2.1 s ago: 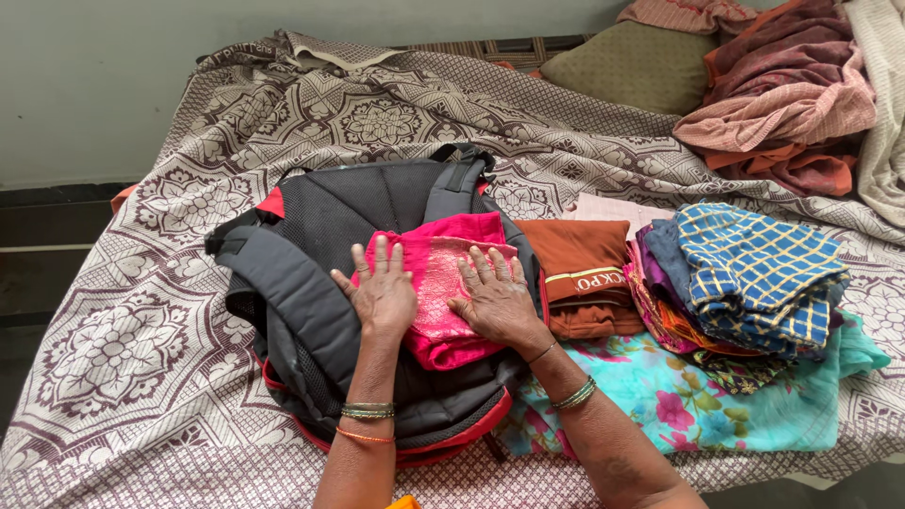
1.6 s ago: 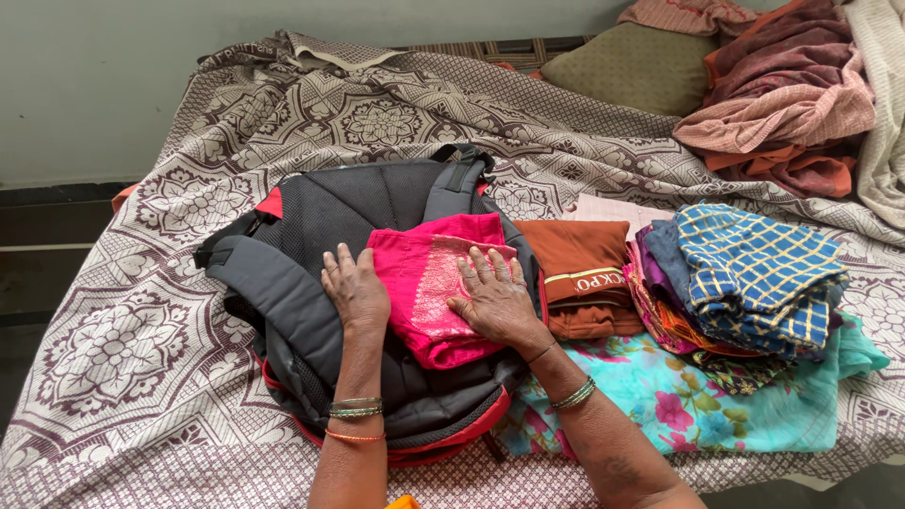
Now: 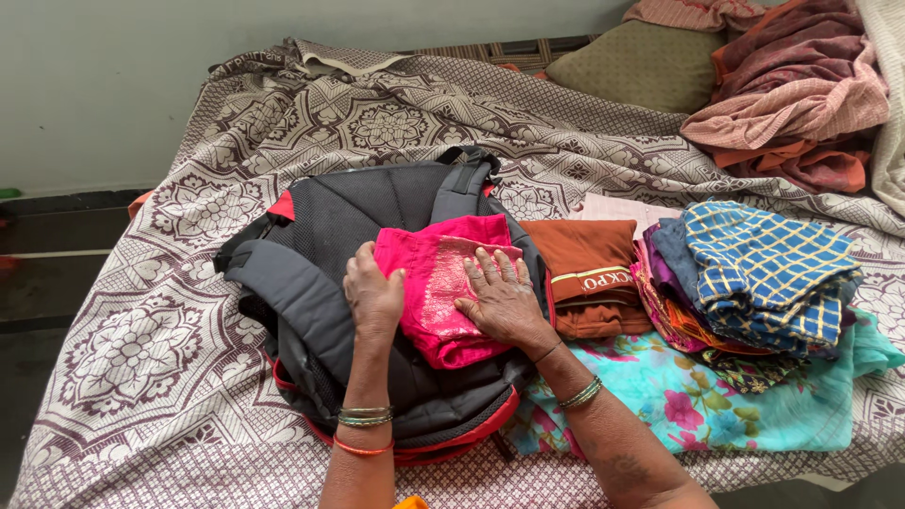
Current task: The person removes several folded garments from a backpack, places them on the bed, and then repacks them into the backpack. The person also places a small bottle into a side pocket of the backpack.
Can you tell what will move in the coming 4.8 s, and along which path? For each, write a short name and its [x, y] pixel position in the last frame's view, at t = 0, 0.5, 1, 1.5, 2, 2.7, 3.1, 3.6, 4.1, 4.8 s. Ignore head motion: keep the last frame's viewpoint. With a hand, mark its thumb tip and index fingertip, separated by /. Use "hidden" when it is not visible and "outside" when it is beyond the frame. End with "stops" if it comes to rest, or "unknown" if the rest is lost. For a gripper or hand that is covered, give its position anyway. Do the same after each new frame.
folded pink garment with gold border: [445, 288] [445, 289] [446, 280] [442, 263] [530, 205] outside [778, 255] stops
left hand: [401, 269]/[366, 241] [407, 281]/[361, 252] [406, 265]/[359, 233] [391, 249]/[352, 235] [426, 256]/[410, 232] [479, 302]/[473, 276] [482, 313]/[477, 282] [470, 309]/[467, 280] [451, 304]/[452, 270] [368, 320]/[326, 235]
right hand: [457, 304]/[470, 260] [456, 304]/[470, 261] [459, 287]/[468, 251] [454, 325]/[439, 262] [563, 229]/[570, 209] [855, 207]/[866, 176] [702, 284]/[725, 244] [537, 354]/[493, 336] [549, 331]/[525, 328] [551, 150]/[541, 150]

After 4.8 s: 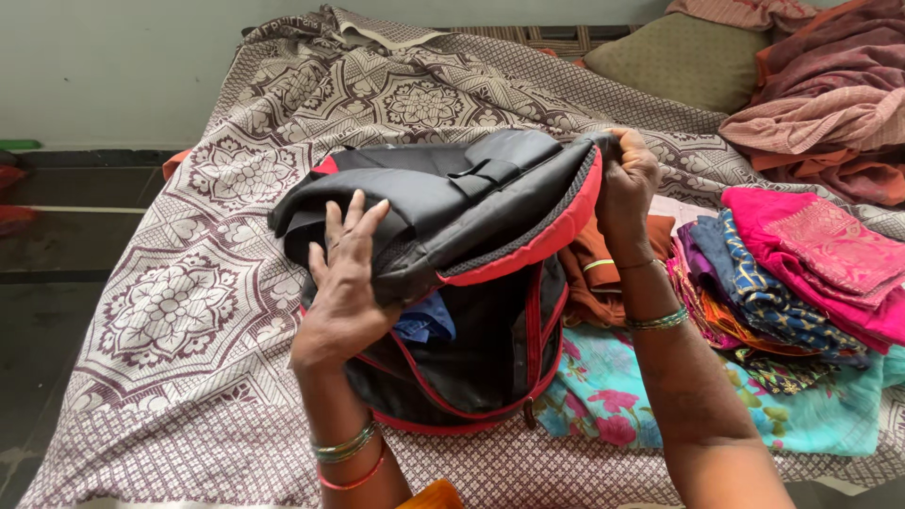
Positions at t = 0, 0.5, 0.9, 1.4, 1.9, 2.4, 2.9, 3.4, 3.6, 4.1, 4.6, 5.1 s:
folded blue garment with peach border: [426, 318] [426, 318] [422, 313] [417, 312] [532, 321] [691, 274] [508, 250] [500, 255] [513, 257] [526, 241] [511, 246] [519, 247]
left hand: [413, 293]/[380, 205] [418, 238]/[399, 199] [392, 254]/[352, 221] [404, 238]/[362, 220] [402, 231]/[366, 208] [465, 264]/[481, 231] [444, 222]/[472, 229] [466, 238]/[493, 230] [507, 255]/[494, 232] [497, 261]/[471, 217] [470, 262]/[473, 239] [486, 258]/[489, 249]
right hand: [605, 137]/[595, 136] [592, 220]/[615, 204] [432, 301]/[427, 281] [406, 264]/[405, 252] [549, 316]/[531, 301] [720, 310]/[709, 278] [526, 275]/[521, 245] [514, 271]/[541, 229] [530, 256]/[526, 233] [608, 234]/[589, 207] [596, 251]/[606, 241] [523, 260]/[513, 234]

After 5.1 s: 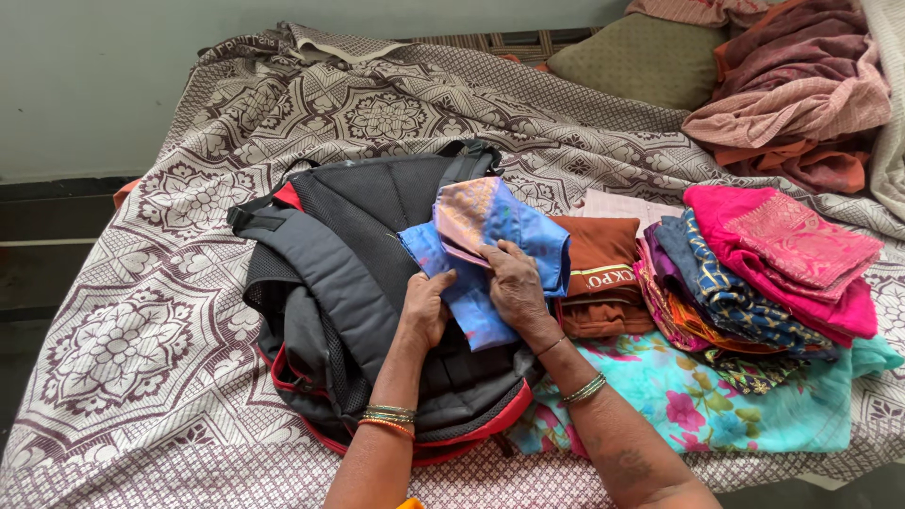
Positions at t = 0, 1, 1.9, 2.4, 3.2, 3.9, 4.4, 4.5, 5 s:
folded blue garment with peach border: [484, 259] [482, 270] [475, 276] stops
left hand: [454, 271]/[457, 261] [460, 275]/[460, 264] [452, 285]/[442, 261] [465, 269]/[463, 232] [443, 273]/[397, 243] [412, 251]/[413, 253] [448, 265]/[441, 254] [453, 269]/[443, 253] [429, 263]/[420, 255]
right hand: [492, 271]/[480, 245] [499, 290]/[489, 239] [520, 258]/[526, 223] [507, 275]/[491, 241] [488, 278]/[486, 244] stops

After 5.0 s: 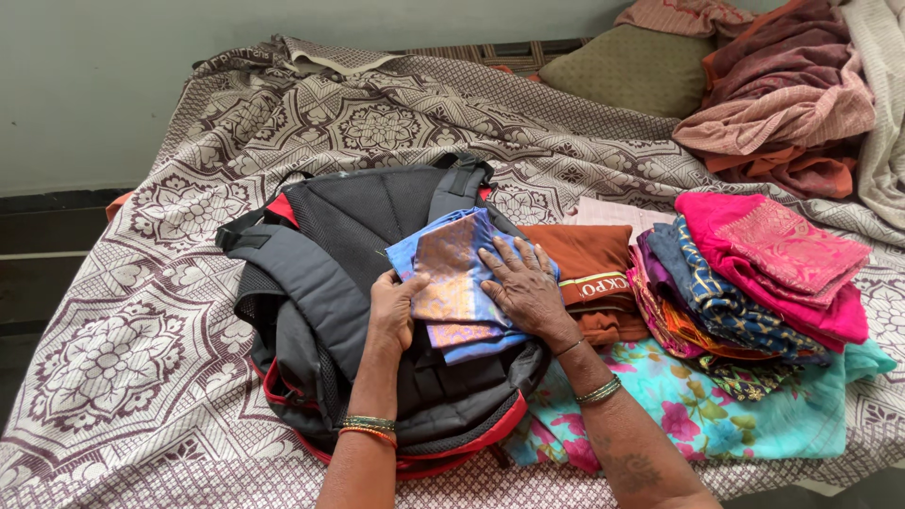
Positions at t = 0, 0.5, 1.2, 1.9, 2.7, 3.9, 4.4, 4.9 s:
folded blue garment with peach border: [467, 281] [469, 279] [467, 281] [453, 256] [468, 249] [725, 192] [835, 275] [805, 263]
left hand: [424, 273]/[414, 264] [425, 268]/[432, 262] [442, 277]/[443, 265] [409, 270]/[407, 252] [440, 279]/[429, 255] [423, 277]/[423, 261] [428, 276]/[432, 266] [434, 276]/[438, 268]
right hand: [482, 285]/[484, 251] [485, 283]/[486, 246] [481, 286]/[481, 250] [543, 242]/[562, 209] [502, 273]/[502, 251] [714, 229]/[736, 215] [833, 307]/[878, 293] [673, 275]/[697, 250]

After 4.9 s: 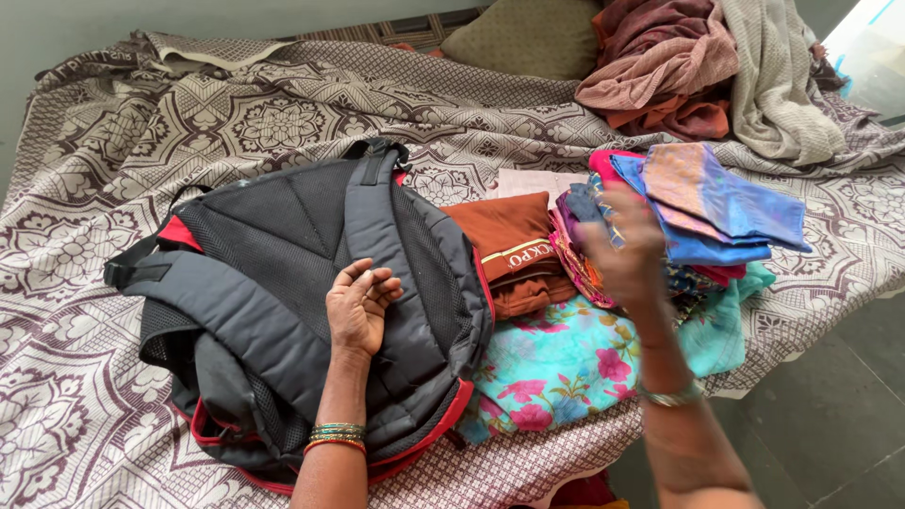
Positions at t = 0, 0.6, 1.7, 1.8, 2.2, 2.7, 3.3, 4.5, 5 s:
red and black backpack: [314, 314] [314, 314] [309, 313] [300, 318] [299, 309] [329, 308] [329, 307] [323, 199] [305, 254]
left hand: [366, 271]/[368, 262] [374, 271]/[378, 263] [257, 199]/[250, 161] [292, 162]/[295, 152] [374, 171]/[371, 162] [463, 370]/[473, 327] [423, 455]/[449, 423] [256, 21]/outside [230, 136]/[188, 51]
right hand: [588, 232]/[605, 205] [467, 232]/[473, 209] [467, 230]/[475, 214] [468, 229]/[476, 213] [469, 228]/[478, 213] [468, 227]/[475, 213] [468, 225]/[475, 211] [475, 224]/[479, 219] [472, 210]/[475, 207]

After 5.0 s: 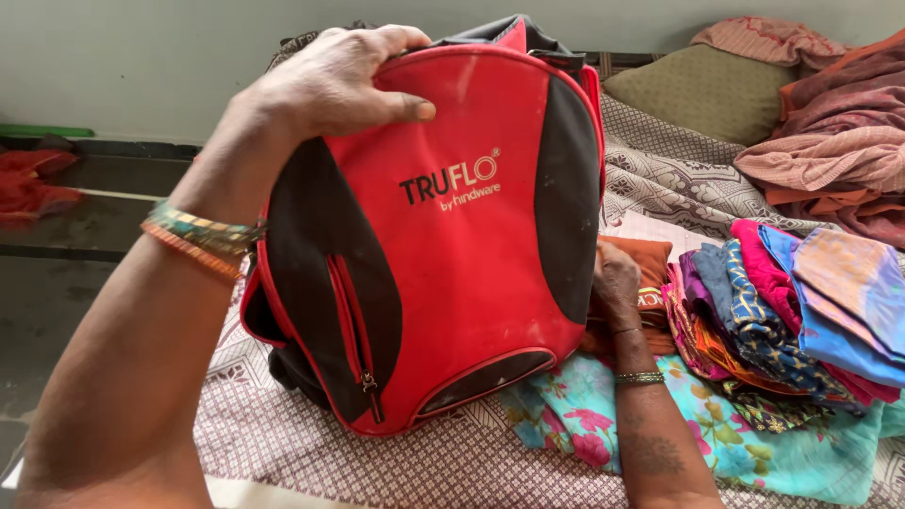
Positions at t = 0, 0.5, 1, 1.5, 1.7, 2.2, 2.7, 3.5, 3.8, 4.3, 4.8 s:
red and black backpack: [431, 229] [424, 224] [463, 184] [452, 192] [457, 192] [460, 196] [463, 193] [462, 192] [465, 192] [453, 192] [437, 200]
left hand: [422, 111]/[415, 41] [337, 267]/[239, 231] [363, 229]/[321, 212] [344, 248]/[329, 245] [346, 255]/[338, 240] [351, 267]/[340, 258] [350, 263]/[340, 252] [351, 262]/[337, 249] [359, 251]/[334, 240] [410, 295]/[414, 282] [430, 267]/[435, 258]
right hand: [588, 241]/[592, 239] [590, 256]/[572, 225] [581, 240]/[580, 242] [576, 250]/[591, 237] [513, 284]/[506, 283] [385, 315]/[374, 298] [393, 304]/[385, 294] [408, 274]/[414, 272] [443, 336]/[444, 326] [430, 330]/[428, 321] [527, 273]/[534, 256]

